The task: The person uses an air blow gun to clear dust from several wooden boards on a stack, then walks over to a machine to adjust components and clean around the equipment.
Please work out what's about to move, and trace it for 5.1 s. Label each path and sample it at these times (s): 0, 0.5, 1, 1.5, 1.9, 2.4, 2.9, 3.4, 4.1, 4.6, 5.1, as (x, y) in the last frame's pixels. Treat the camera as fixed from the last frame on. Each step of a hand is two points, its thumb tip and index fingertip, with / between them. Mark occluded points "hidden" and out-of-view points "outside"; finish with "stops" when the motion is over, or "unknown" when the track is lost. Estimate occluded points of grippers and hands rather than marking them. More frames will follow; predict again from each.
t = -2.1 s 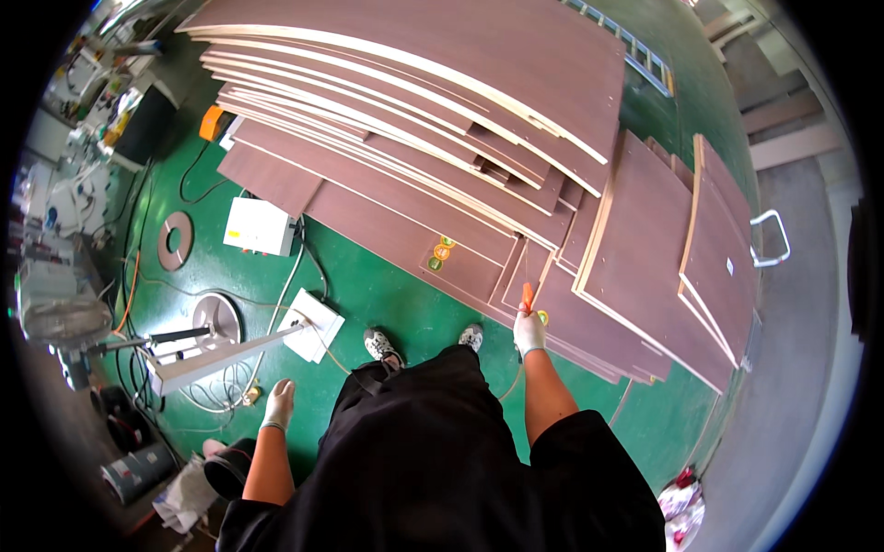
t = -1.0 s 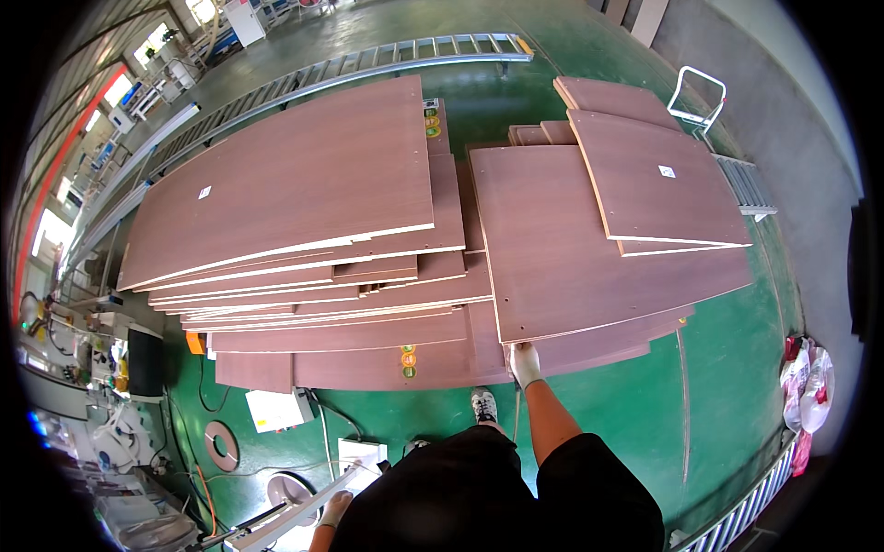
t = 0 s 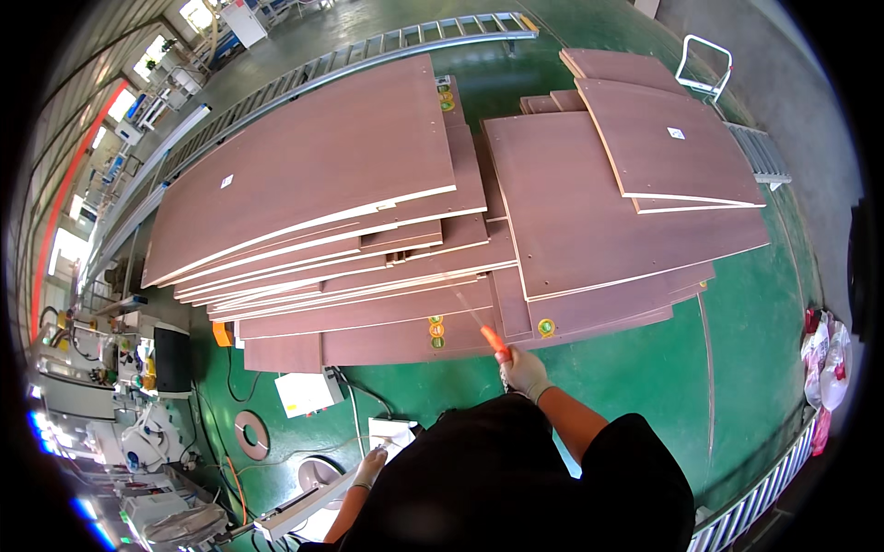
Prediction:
orange air blow gun: (495, 341) (493, 337) (477, 342) (475, 334) (531, 357) (559, 391) (563, 396) (595, 439) (607, 448) (533, 382) (484, 381)
left hand: (385, 452)/(386, 450) (393, 457)/(396, 457) (398, 434)/(399, 429) (415, 461)/(414, 461) (400, 471)/(404, 471) (393, 455)/(397, 455) (389, 445)/(393, 444) (386, 454)/(389, 455) (387, 425)/(392, 424) (392, 454)/(394, 450) (406, 454)/(409, 454)
right hand: (504, 349)/(510, 352) (496, 358)/(504, 361) (489, 355)/(498, 357) (482, 342)/(493, 349) (531, 359)/(541, 374) (557, 401)/(568, 408) (572, 412)/(568, 418) (601, 438)/(591, 457) (608, 446)/(598, 465) (545, 386)/(542, 398) (493, 384)/(504, 395)

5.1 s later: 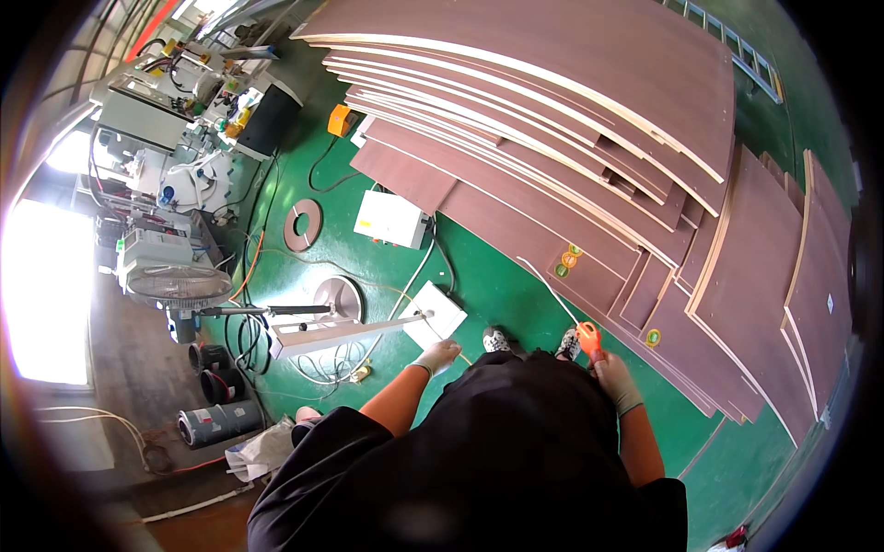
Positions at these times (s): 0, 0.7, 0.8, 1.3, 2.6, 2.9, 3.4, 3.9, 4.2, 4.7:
orange air blow gun: (590, 341) (668, 353) (666, 347) (635, 348) (642, 360) (693, 402) (730, 412) (766, 331) (792, 285) (784, 218)
left hand: (460, 347)/(459, 347) (449, 334)/(455, 333) (456, 327)/(461, 324) (446, 344)/(451, 341) (447, 333)/(454, 329) (458, 319)/(459, 318) (451, 326)/(458, 325) (461, 316)/(462, 319) (465, 330)/(466, 330) (482, 330)/(480, 330)
right hand: (596, 350)/(593, 365) (660, 363)/(646, 369) (663, 353)/(648, 365) (634, 357)/(629, 366) (635, 376)/(633, 377) (680, 416)/(669, 415) (723, 421)/(704, 422) (765, 336)/(746, 341) (793, 291)/(776, 301) (789, 227)/(780, 245)

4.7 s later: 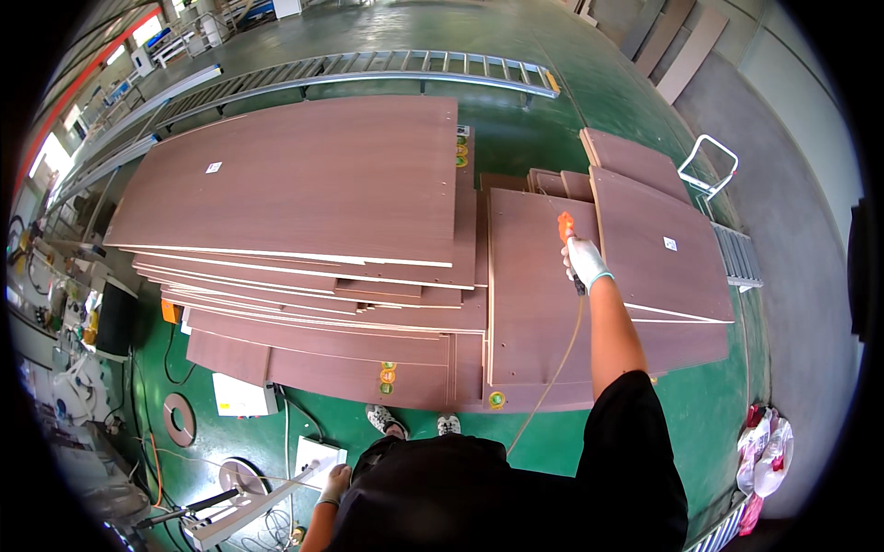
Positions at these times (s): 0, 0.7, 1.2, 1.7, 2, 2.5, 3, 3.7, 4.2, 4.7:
orange air blow gun: (566, 228) (576, 221) (567, 236) (584, 205) (584, 203) (557, 225) (664, 335) (664, 463) (645, 424) (601, 465)
left hand: (350, 466)/(351, 466) (299, 416)/(299, 410) (340, 219)/(326, 198) (339, 224)/(323, 200) (337, 224)/(323, 200) (334, 222)/(321, 199) (334, 220)/(322, 197) (323, 215)/(313, 195) (538, 264)/(534, 252) (613, 281)/(605, 283)
right hand: (577, 231)/(574, 254) (579, 222)/(574, 244) (568, 243)/(579, 261) (583, 209)/(590, 227) (582, 206)/(588, 226) (567, 228)/(556, 254) (662, 349)/(646, 362) (671, 471)/(648, 462) (651, 433)/(626, 431) (604, 473)/(579, 463)

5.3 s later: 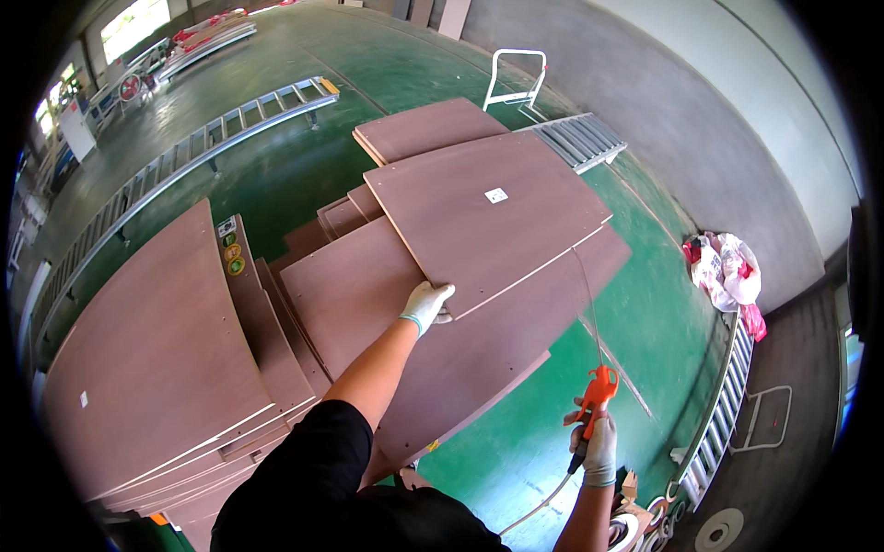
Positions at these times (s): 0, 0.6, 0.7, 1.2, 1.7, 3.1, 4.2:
orange air blow gun: (598, 393) (549, 359) (593, 391) (538, 493) (454, 531) (211, 520) outside
left hand: (454, 285)/(450, 290) (458, 287)/(452, 296) (457, 286)/(452, 298) (445, 383)/(441, 365) (324, 542)/(321, 537) outside outside
right hand: (608, 401)/(579, 403) (559, 369)/(545, 381) (590, 402)/(570, 410) (543, 502)/(526, 506) (466, 535)/(462, 542) (213, 525)/(225, 525) outside

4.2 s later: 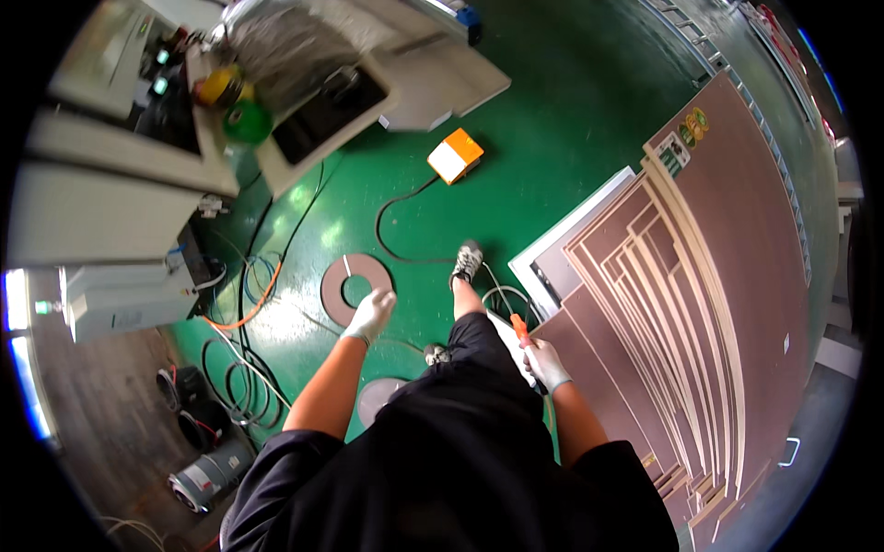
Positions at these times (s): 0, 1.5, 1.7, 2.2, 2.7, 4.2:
orange air blow gun: (521, 328) hidden hidden hidden (549, 265) (574, 123)
large brown board with stickers: (760, 262) (760, 262) (737, 276) (716, 252) (730, 245) (749, 262)
left hand: (388, 301)/(387, 298) (677, 113)/(670, 124) (691, 124)/(680, 135) (698, 105)/(686, 117) (693, 108)/(671, 110) (716, 88)/(719, 106)
right hand: (523, 335)/(520, 346) (592, 259)/(576, 257) (584, 237)/(568, 239) (552, 243)/(535, 248) (555, 267)/(532, 266) (571, 109)/(562, 119)

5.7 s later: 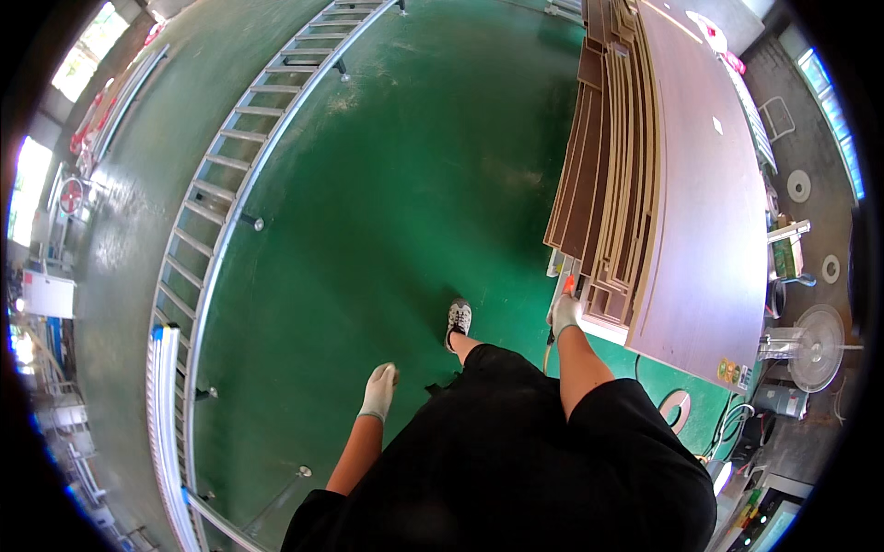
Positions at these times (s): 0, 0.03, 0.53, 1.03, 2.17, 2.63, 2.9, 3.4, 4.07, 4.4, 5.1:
orange air blow gun: (568, 286) (563, 280) (525, 268) (578, 262) (600, 72) (606, 54) (620, 52) (611, 50) (588, 80) (571, 113) (518, 252)
left hand: (391, 370)/(395, 371) (385, 372)/(389, 374) (357, 353)/(358, 349) (404, 206)/(401, 211) (367, 149)/(362, 152) (405, 118)/(406, 117) (405, 110)/(401, 114) (458, 55)/(456, 63) (418, 75)/(417, 82) (413, 87)/(410, 94) (415, 104)/(412, 110)
right hand: (567, 283)/(557, 295) (564, 280)/(554, 293) (533, 261)/(525, 278) (571, 264)/(576, 271) (599, 69)/(600, 80) (606, 53)/(607, 62) (618, 51)/(624, 58) (605, 48)/(612, 55) (585, 77)/(584, 87) (572, 113)/(570, 122) (511, 248)/(506, 252)

